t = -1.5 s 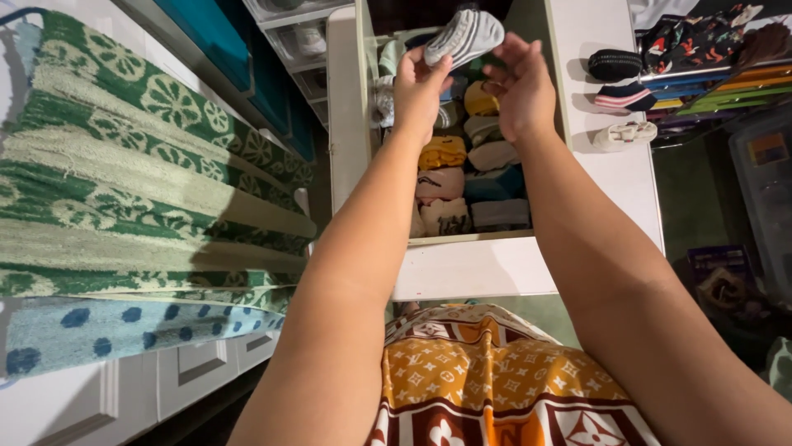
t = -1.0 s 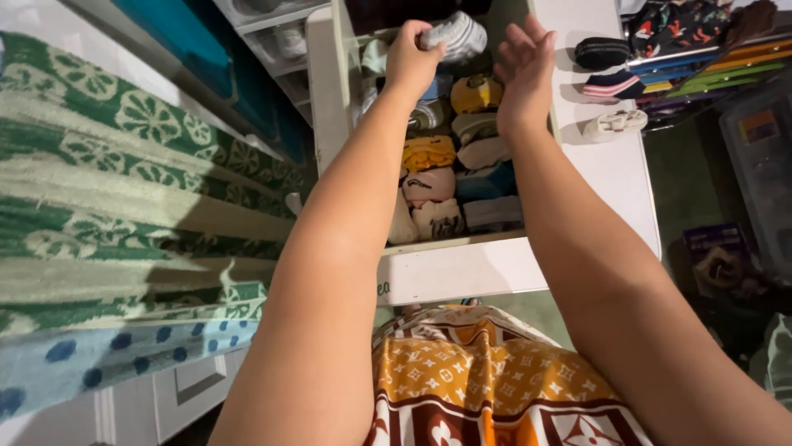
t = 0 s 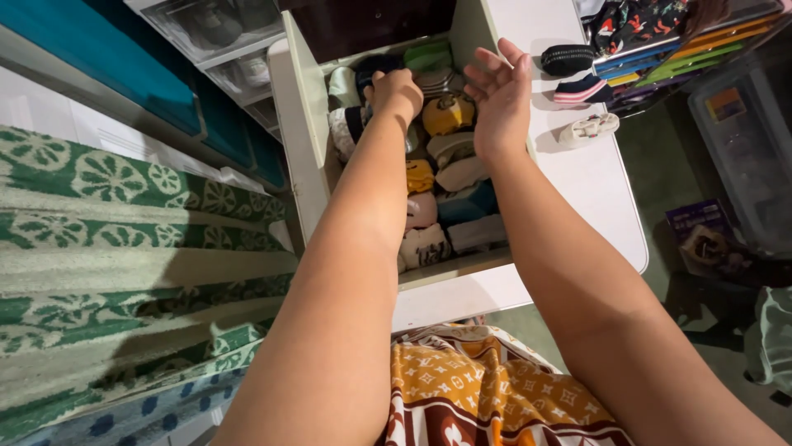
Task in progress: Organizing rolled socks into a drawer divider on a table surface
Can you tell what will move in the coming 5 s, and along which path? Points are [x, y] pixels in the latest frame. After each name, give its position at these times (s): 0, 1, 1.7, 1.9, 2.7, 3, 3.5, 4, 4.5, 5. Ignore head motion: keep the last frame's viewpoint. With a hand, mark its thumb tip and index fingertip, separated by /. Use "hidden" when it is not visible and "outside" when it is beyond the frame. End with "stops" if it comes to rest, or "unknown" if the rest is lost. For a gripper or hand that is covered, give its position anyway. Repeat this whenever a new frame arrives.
cream white socks: [588, 129] [588, 129] [588, 129] [588, 129] [588, 129] [588, 129] [588, 129] [601, 120] [604, 126] [637, 107]
left hand: [406, 90]/[409, 85] [420, 59]/[424, 48] [363, 124]/[401, 109] [379, 125]/[416, 116] [418, 127]/[422, 116] [493, 113]/[480, 91] [654, 130]/[650, 103] [639, 152]/[643, 135] [627, 154]/[627, 147] [664, 108]/[668, 114]
right hand: [528, 62]/[501, 44] [516, 68]/[487, 53] [511, 96]/[458, 102] [506, 95]/[454, 103] [525, 78]/[476, 89] [578, 70]/[573, 46] [693, 105]/[698, 95] [660, 137]/[666, 118] [652, 136]/[655, 122] [699, 112]/[702, 109]

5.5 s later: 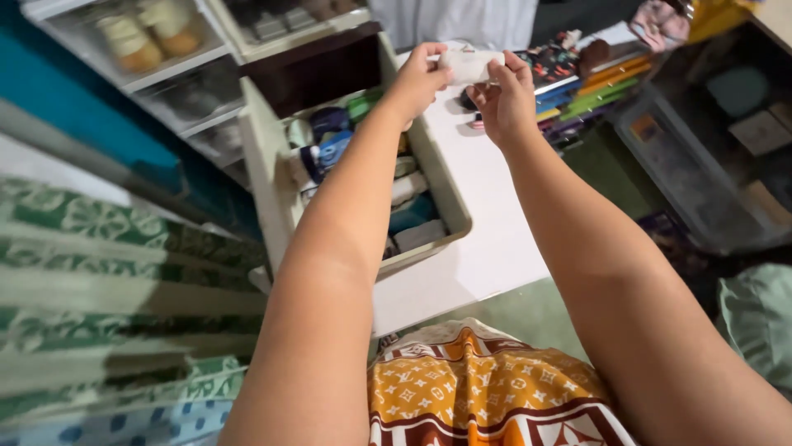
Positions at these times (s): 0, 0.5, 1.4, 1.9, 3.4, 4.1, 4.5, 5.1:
cream white socks: [470, 66] [360, 94] [355, 137] [353, 138] [352, 136] [361, 142] [359, 149] [346, 161]
left hand: [449, 72]/[447, 50] [326, 114]/[318, 95] [317, 147]/[319, 139] [316, 147]/[318, 138] [321, 150]/[324, 146] [336, 159]/[331, 146] [328, 157]/[327, 159] [315, 151]/[318, 139]
right hand: [494, 63]/[504, 57] [370, 94]/[377, 86] [357, 137]/[352, 136] [356, 138]/[352, 138] [352, 141]/[357, 148] [342, 155]/[341, 145] [336, 161]/[335, 153] [337, 160]/[339, 157]

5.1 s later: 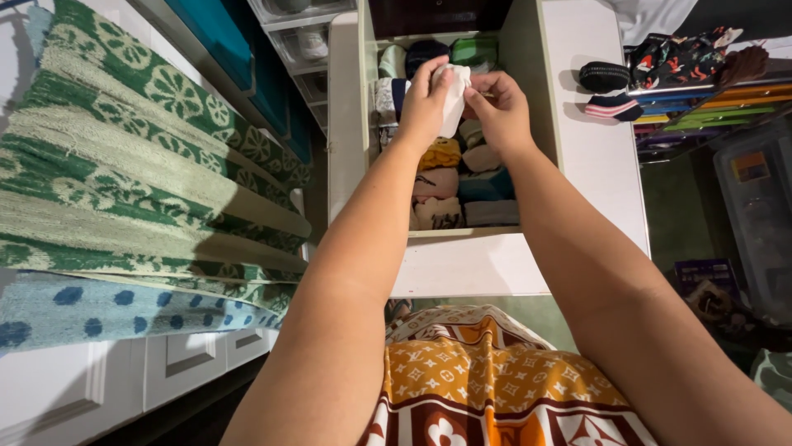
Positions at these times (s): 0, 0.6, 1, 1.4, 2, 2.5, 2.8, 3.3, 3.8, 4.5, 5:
cream white socks: [452, 97] [455, 101] [453, 100] [459, 97] [468, 94] [466, 98] [471, 93] [470, 86] [465, 90] [467, 91] [466, 113]
left hand: [447, 71]/[448, 59] [444, 72]/[455, 81] [447, 72]/[451, 74] [461, 82]/[456, 74] [462, 85]/[455, 86] [451, 82]/[452, 80] [471, 85]/[466, 86] [448, 77]/[451, 83] [449, 72]/[446, 64] [456, 84]/[458, 76] [452, 104]/[445, 103]
right hand: [468, 88]/[470, 86] [476, 81]/[479, 89] [471, 85]/[478, 90] [475, 79]/[475, 92] [471, 86]/[474, 70] [469, 88]/[476, 72] [461, 103]/[479, 82] [484, 76]/[495, 53] [471, 85]/[480, 70] [465, 91]/[477, 75] [473, 85]/[487, 106]

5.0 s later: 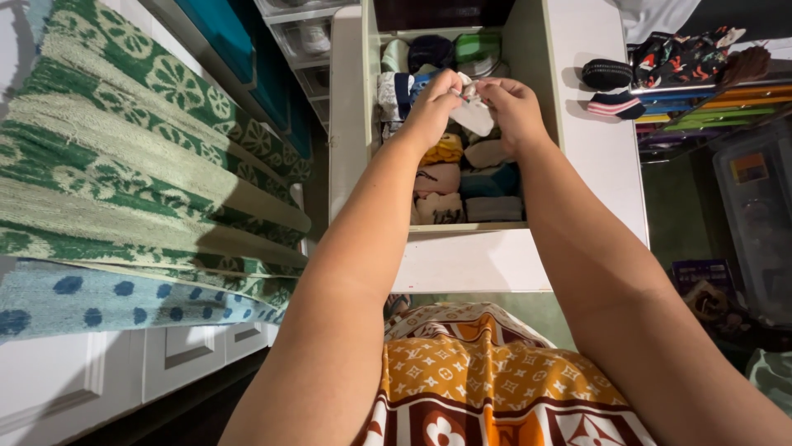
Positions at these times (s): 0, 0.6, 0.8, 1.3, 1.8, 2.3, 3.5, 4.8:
cream white socks: [471, 108] [467, 108] [468, 108] [467, 105] [472, 83] [471, 83] [479, 67] [432, 53]
left hand: [458, 99]/[450, 97] [461, 100]/[452, 100] [463, 99]/[456, 102] [461, 90]/[461, 95] [466, 79]/[462, 71] [469, 74]/[464, 70] [387, 54]/[397, 50] [394, 51]/[407, 53]
right hand: [479, 79]/[493, 101] [469, 108]/[482, 101] [473, 107]/[473, 95] [474, 88]/[472, 107] [470, 88]/[492, 60] [486, 71]/[485, 69] [502, 63]/[516, 66] [442, 40]/[456, 44]

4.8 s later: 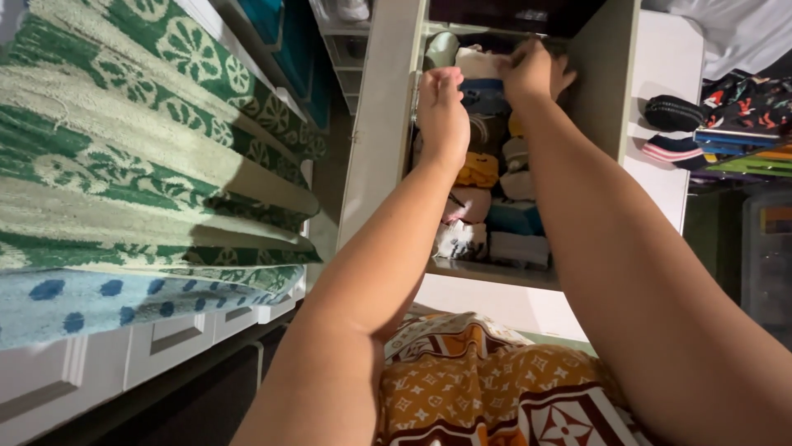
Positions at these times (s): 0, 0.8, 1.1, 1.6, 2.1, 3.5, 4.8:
left hand: [446, 74]/[459, 77] [455, 74]/[467, 78] [458, 75]/[466, 77] [492, 90]/[499, 99] [517, 137]/[519, 144] [712, 142]/[738, 102] [656, 164]/[645, 161]
right hand: [498, 57]/[512, 65] [503, 73]/[508, 61] [530, 75]/[530, 61] [583, 144]/[571, 141] [586, 145]/[577, 141] [714, 147]/[763, 126] [687, 169]/[707, 151]

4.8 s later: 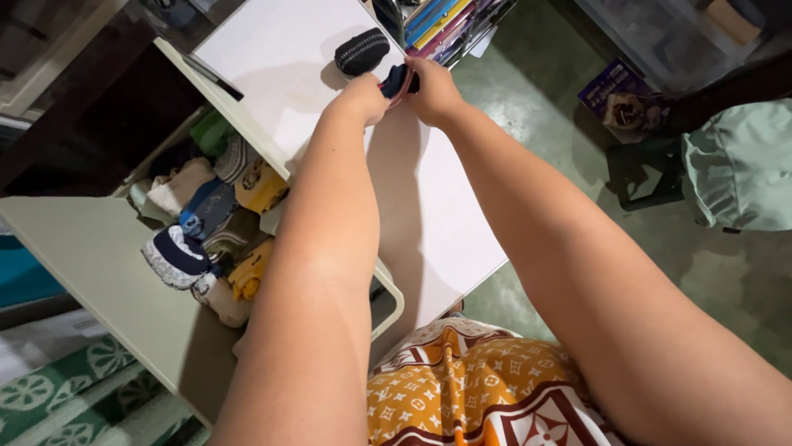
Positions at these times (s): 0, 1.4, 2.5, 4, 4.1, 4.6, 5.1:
navy socks with pink stripes: [396, 82] [196, 116] [196, 229] [176, 228] [171, 228] [156, 239] [155, 247]
left hand: [390, 100]/[384, 102] [150, 144]/[139, 113] [169, 248]/[158, 227] [184, 268]/[182, 254] [189, 264]/[176, 251] [167, 268]/[177, 273] [171, 275]/[144, 242]
right hand: [403, 91]/[404, 59] [236, 123]/[227, 74] [205, 233]/[200, 219] [181, 244]/[188, 239] [177, 245]/[174, 251] [179, 256]/[188, 248] [181, 261]/[180, 260]

